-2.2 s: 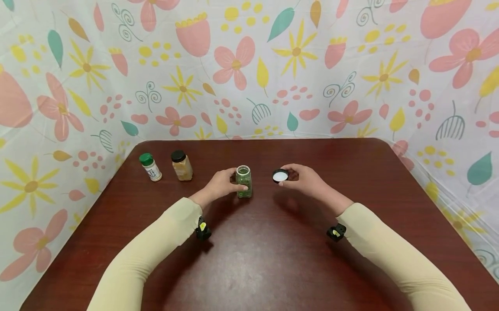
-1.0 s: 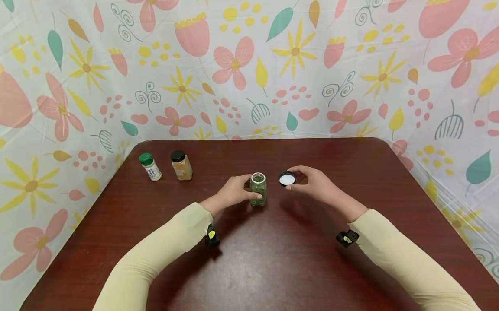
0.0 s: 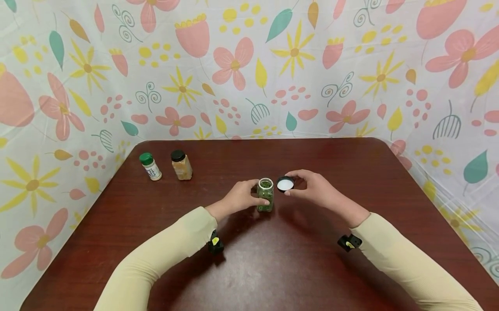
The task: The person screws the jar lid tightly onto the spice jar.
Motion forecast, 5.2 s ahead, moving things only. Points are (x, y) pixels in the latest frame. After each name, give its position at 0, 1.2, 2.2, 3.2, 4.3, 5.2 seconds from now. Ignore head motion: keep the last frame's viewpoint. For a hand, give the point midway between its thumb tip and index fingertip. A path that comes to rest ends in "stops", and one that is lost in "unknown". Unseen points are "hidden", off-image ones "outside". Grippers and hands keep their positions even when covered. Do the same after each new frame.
black jar lid with white liner: (285, 184) (283, 182) (268, 180) stops
right hand: (294, 186) (290, 184) (275, 183) stops

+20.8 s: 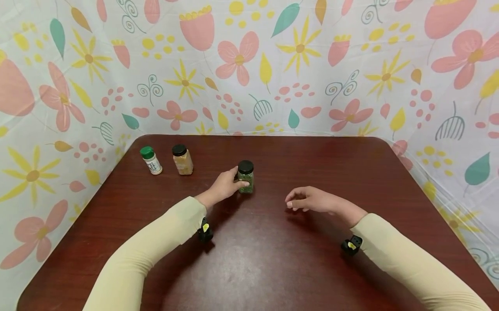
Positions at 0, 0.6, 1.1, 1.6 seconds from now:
glass spice jar of green herbs: (246, 181) (235, 173) (224, 168) (217, 164)
black jar lid with white liner: (246, 166) (234, 158) (223, 154) (215, 150)
left hand: (253, 174) (240, 166) (229, 161) (222, 158)

